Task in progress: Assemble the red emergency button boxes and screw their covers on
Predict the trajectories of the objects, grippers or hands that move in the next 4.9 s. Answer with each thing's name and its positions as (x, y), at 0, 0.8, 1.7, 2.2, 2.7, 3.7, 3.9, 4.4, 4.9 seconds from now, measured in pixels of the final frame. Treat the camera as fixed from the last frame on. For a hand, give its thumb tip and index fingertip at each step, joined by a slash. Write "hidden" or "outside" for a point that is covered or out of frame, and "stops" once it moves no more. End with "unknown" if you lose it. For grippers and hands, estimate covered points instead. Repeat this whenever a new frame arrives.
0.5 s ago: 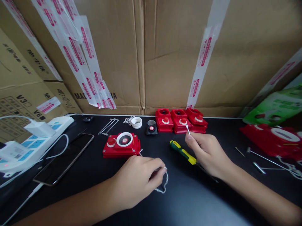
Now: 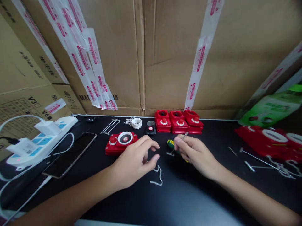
red emergency button box with white ring: (121, 143) (121, 143) (121, 143) (121, 143) (121, 143) (121, 143) (121, 143) (130, 145) (137, 145)
small white T-shaped rod: (178, 144) (121, 106) (118, 118) (119, 124) (122, 126) (117, 127) stops
white cord: (158, 173) (158, 173) (158, 173) (158, 173) (158, 173) (158, 173) (158, 173) (158, 163) (161, 164)
left hand: (158, 158)/(161, 152) (115, 110)/(117, 110) (118, 124)/(117, 127) (120, 127)/(117, 132) (119, 131)/(117, 129) (115, 131)/(111, 133) (123, 123)/(121, 124) (135, 155)/(139, 142) (143, 151)/(150, 147)
right hand: (175, 138)/(177, 151) (181, 140)/(173, 147) (172, 149)/(170, 158) (171, 150)/(171, 161) (172, 147)/(172, 159) (171, 147)/(172, 159) (167, 158)/(170, 164) (178, 176)/(180, 179) (176, 151)/(179, 150)

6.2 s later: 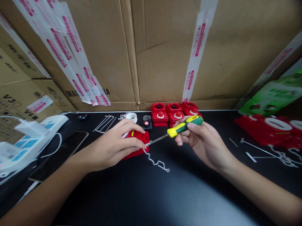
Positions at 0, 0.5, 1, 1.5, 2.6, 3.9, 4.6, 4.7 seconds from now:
green and yellow screwdriver: (181, 127) (181, 127) (180, 130) (179, 131) (177, 133) (180, 129) stops
left hand: (137, 145)/(147, 150) (136, 145)/(146, 149) (136, 145)/(144, 147) (137, 144)/(144, 146) (135, 142)/(142, 145) (137, 141)/(145, 144) stops
right hand: (186, 122)/(186, 127) (186, 123)/(186, 127) (187, 128)/(183, 125) (188, 120)/(183, 123) (183, 122)/(179, 121) (189, 122)/(183, 117) (192, 111)/(184, 123) (190, 113)/(184, 123)

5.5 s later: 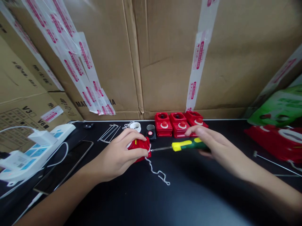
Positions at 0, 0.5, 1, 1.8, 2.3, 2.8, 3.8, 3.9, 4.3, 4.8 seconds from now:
red emergency button box with white ring: (139, 148) (141, 149) (141, 148) (141, 158) (137, 160) (137, 167) (134, 162) (134, 162) (132, 154) (124, 166)
green and yellow screwdriver: (186, 145) (187, 144) (188, 141) (191, 143) (179, 150) (177, 159) (171, 170) (198, 178) stops
left hand: (141, 153)/(149, 156) (141, 154)/(150, 157) (142, 155)/(151, 158) (142, 163)/(149, 171) (146, 177)/(144, 175) (148, 168)/(149, 172) (139, 176)/(149, 151) (135, 176)/(148, 150) (128, 163)/(143, 147) (125, 175)/(136, 158)
right hand: (196, 128)/(187, 135) (193, 131)/(192, 131) (197, 132)/(194, 127) (194, 128)/(193, 134) (184, 140)/(184, 145) (183, 154)/(182, 154) (169, 172)/(163, 168) (164, 180)/(159, 170) (166, 176)/(161, 176) (152, 183)/(146, 176)

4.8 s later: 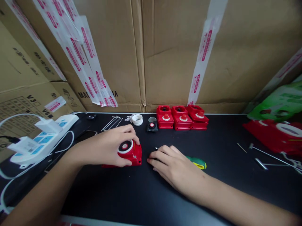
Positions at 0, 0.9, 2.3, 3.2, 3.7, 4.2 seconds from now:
red emergency button box with white ring: (126, 154) (117, 153) (117, 153) (117, 153) (117, 153) (122, 154)
green and yellow screwdriver: (193, 162) (193, 162) (193, 162) (193, 162) (193, 162) (182, 154)
left hand: (129, 160)/(139, 146) (163, 172)/(162, 171) (163, 168)/(165, 161) (132, 113)/(132, 108) (127, 115)/(127, 115) (130, 165)/(138, 145)
right hand: (153, 168)/(147, 162) (162, 179)/(168, 170) (179, 144)/(178, 141) (176, 149)/(179, 150) (176, 150)/(179, 149) (180, 158)/(181, 154)

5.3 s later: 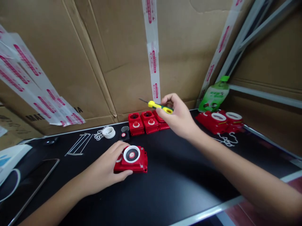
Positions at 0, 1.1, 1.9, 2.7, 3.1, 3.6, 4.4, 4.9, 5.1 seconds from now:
red emergency button box with white ring: (131, 159) (123, 156) stops
green and yellow screwdriver: (159, 107) (128, 122) (124, 128) (133, 126) (134, 126) (120, 130) (119, 131) (123, 128) (123, 128)
left hand: (131, 170)/(133, 150) (124, 168)/(126, 145) (124, 169)/(126, 144) (123, 170)/(127, 145) (123, 170)/(126, 145) (124, 169)/(126, 145) (124, 168)/(126, 142) stops
right hand: (156, 107)/(163, 103) (130, 108)/(127, 114) (126, 115)/(124, 120) (135, 109)/(136, 117) (134, 109)/(136, 116) (123, 119)/(118, 117) (120, 122)/(117, 114) (117, 116)/(143, 117) (119, 115)/(144, 118)

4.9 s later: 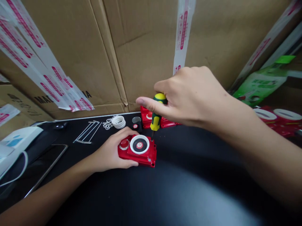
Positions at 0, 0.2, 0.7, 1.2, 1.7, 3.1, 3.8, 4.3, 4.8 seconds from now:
green and yellow screwdriver: (157, 116) (156, 116) (155, 122) (156, 123) (154, 121) (150, 116) (153, 116) (150, 114) (152, 116)
right hand: (136, 101)/(169, 105) (138, 100)/(172, 106) (140, 106)/(173, 109) (143, 110)/(173, 111) (140, 113)/(173, 115) (146, 110)/(159, 111) (145, 107)/(152, 103) (153, 104)/(142, 104) (141, 107)/(163, 104)

